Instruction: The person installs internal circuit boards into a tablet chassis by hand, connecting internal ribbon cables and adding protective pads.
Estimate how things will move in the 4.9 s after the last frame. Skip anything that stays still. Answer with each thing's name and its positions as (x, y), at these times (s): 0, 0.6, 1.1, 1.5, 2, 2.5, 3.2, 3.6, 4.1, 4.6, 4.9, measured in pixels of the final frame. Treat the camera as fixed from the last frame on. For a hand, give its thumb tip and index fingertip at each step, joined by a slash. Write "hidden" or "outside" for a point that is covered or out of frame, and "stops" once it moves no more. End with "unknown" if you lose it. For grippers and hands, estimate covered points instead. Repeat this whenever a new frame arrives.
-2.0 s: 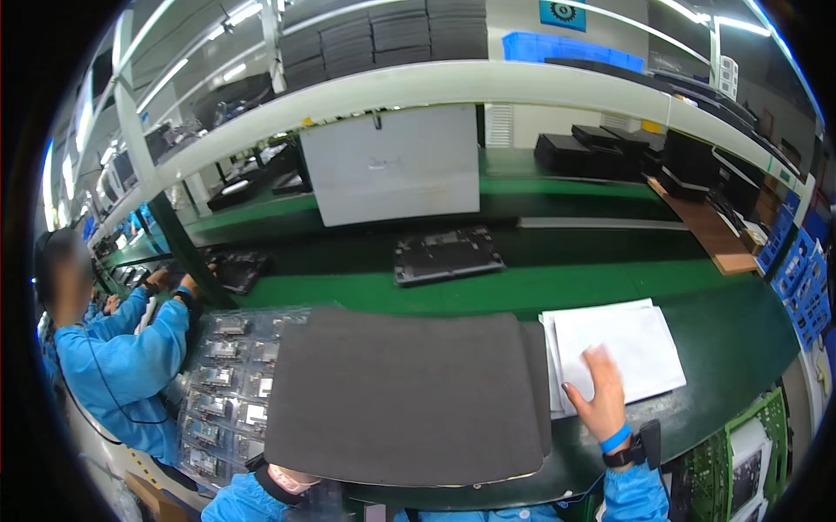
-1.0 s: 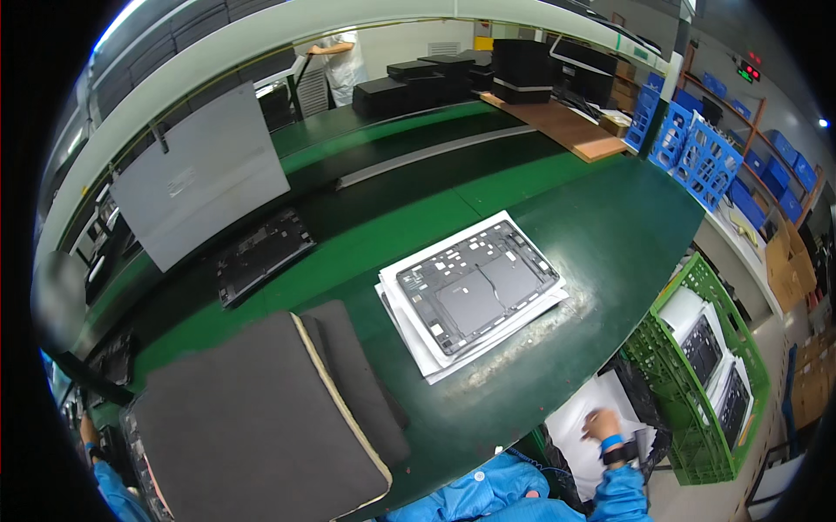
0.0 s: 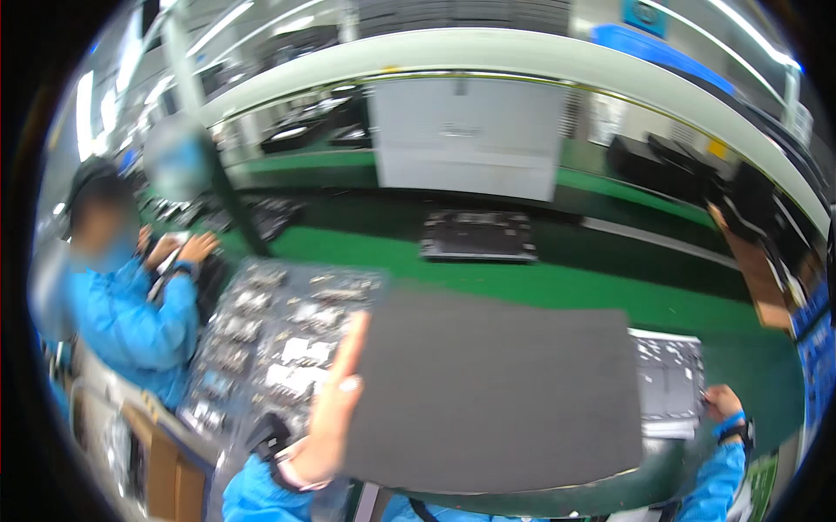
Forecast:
dark gray foam pad with yellowish edge: (494, 395) (481, 472) stops
gray tablet chassis: (664, 378) (661, 347) (652, 291) (514, 346) (505, 353) (529, 360) stops
circuit board with metal shield: hidden (289, 425) (298, 437) (300, 429) (227, 327) (267, 248) (577, 315) (588, 316) (590, 317) (603, 345) (606, 347)
left hand: (358, 383)/(360, 319) (298, 386)/(299, 373) (297, 437)/(297, 420) (288, 429)/(294, 408) (195, 320)/(188, 269) (245, 289)/(258, 214) (577, 375)/(598, 361) (593, 373)/(601, 356) (598, 372)/(600, 360) (600, 358)/(612, 239) (600, 369)/(614, 253)

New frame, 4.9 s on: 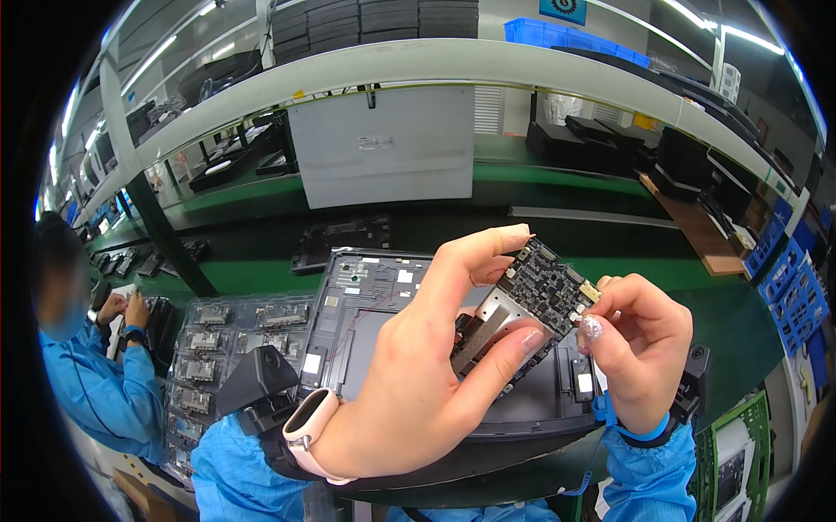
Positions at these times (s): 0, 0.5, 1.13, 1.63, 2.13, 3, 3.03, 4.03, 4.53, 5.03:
circuit board with metal shield: (515, 320) (525, 316) (518, 321) (443, 383) (455, 324) (499, 327) (499, 326) (495, 319) (453, 297) (481, 230)
left hand: (524, 343)/(513, 233) (529, 342)/(526, 234) (530, 341)/(519, 247) (470, 380)/(501, 305) (486, 318)/(496, 259) (537, 309)/(528, 257) (538, 308)/(529, 255) (534, 298)/(523, 252) (494, 265)/(507, 232) (341, 275)/(334, 193)
right hand: (580, 323)/(583, 317) (584, 324)/(590, 316) (579, 316)/(596, 305) (577, 344)/(568, 328) (546, 315)/(548, 309) (566, 309)/(568, 302) (567, 309)/(568, 302) (573, 287)/(574, 288) (571, 344)/(571, 337) (617, 370)/(618, 329)

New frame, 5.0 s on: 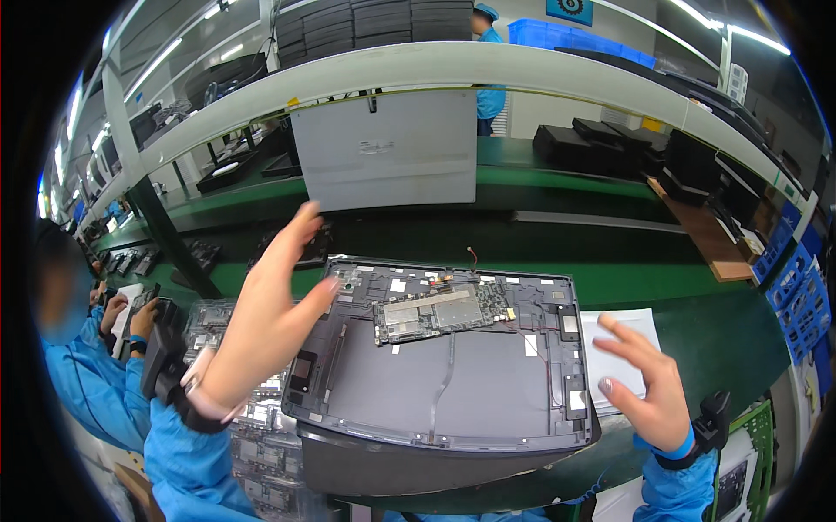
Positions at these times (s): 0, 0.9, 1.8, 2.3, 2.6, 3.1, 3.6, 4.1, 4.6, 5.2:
dark gray foam pad with yellowish edge: (431, 467) (451, 241) (460, 275) stops
gray tablet chassis: (440, 356) (455, 210) (466, 250) stops
white protective sheet: (619, 352) (619, 352) (619, 352) (649, 402) (638, 519) (614, 505) stops
gray tablet chassis: hidden hidden hidden (595, 369) (595, 369) (595, 369) (634, 358) (618, 363) (650, 336) (617, 316)
circuit board with metal shield: hidden hidden hidden hidden hidden hidden (262, 426) (262, 423) (263, 419) (228, 381)
white protective sheet: hidden hidden hidden hidden hidden hidden hidden (629, 408) (592, 341) (563, 346)
left hand: (326, 285)/(318, 204) (330, 177)/(323, 183) (312, 295)/(323, 281) (290, 286)/(308, 268) (271, 289)/(293, 269) (249, 313)/(264, 284) (241, 391)/(238, 370) (262, 439)/(263, 413) (247, 415)/(247, 397) (201, 375)/(183, 338)
right hand: (609, 383)/(611, 340) (551, 236)/(541, 228) (548, 326)/(555, 297) (628, 456)/(623, 436) outside/(623, 516) (675, 400)/(678, 391) (671, 361)/(671, 362) (681, 356)/(680, 348) (717, 353)/(711, 349) (686, 369)/(679, 359)

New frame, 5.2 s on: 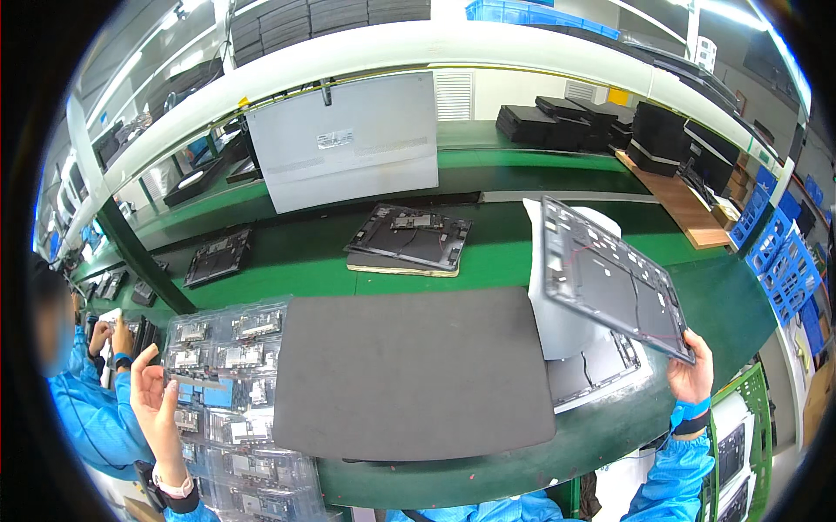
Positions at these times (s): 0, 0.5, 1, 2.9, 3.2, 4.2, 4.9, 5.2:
gray tablet chassis: (611, 281) (471, 343) (429, 361) (432, 348) (432, 348) (432, 348) (400, 356) (380, 359)
circuit board with metal shield: (205, 390) (188, 337) (289, 341) hidden hidden (313, 341) (268, 311) (323, 306)
white protective sheet: (555, 320) (497, 243) (474, 246) hidden hidden (601, 516) stops
left hand: (176, 386)/(154, 347) (157, 374)/(149, 332) (244, 392)/(225, 299) (410, 356)/(393, 259) (403, 340)/(375, 250) (263, 343)/(265, 268) (263, 356)/(241, 251) (300, 296)/(297, 227)
right hand: (689, 332)/(680, 323) (624, 390)/(606, 339) (593, 357)/(559, 349) unknown

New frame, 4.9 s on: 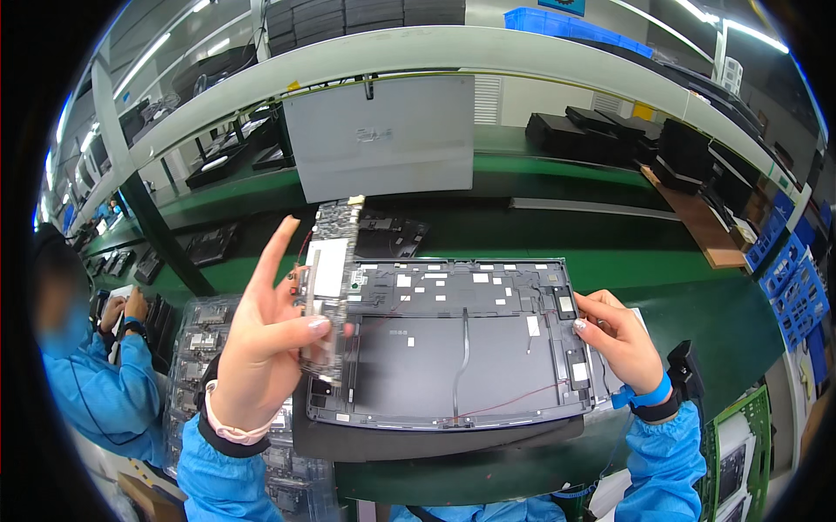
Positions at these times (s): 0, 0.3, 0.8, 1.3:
circuit board with metal shield: (327, 287) (389, 286) (438, 294) (485, 304)
left hand: (322, 332)/(295, 225) (369, 273)/(359, 207) (419, 314)/(393, 198) (472, 335)/(474, 227)
right hand: (577, 329)/(568, 296) (554, 405)/(547, 382) (532, 399)/(532, 388) (560, 320)/(560, 310)

